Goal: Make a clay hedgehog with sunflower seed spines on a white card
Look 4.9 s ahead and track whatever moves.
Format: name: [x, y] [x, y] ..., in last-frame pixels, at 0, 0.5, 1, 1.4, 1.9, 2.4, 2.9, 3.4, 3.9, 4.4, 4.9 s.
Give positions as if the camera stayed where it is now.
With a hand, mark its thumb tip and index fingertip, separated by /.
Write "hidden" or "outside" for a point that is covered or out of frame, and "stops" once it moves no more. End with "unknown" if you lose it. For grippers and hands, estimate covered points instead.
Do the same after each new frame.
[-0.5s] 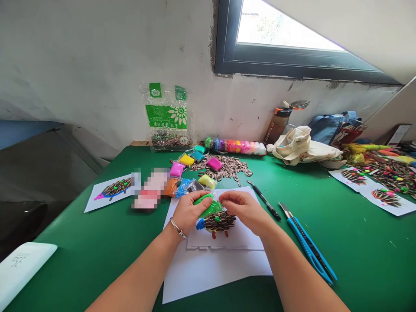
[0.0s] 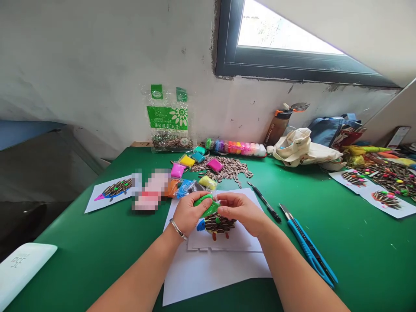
right hand: [218, 209]/[213, 202] [217, 209]/[221, 212] [216, 208]/[219, 212] [218, 209]/[225, 213] [221, 198]/[225, 208] [227, 200]/[226, 200] [226, 207]/[220, 204] [226, 202]/[223, 205] [225, 202]/[221, 203] [225, 202]/[227, 210] [227, 200]/[228, 208]

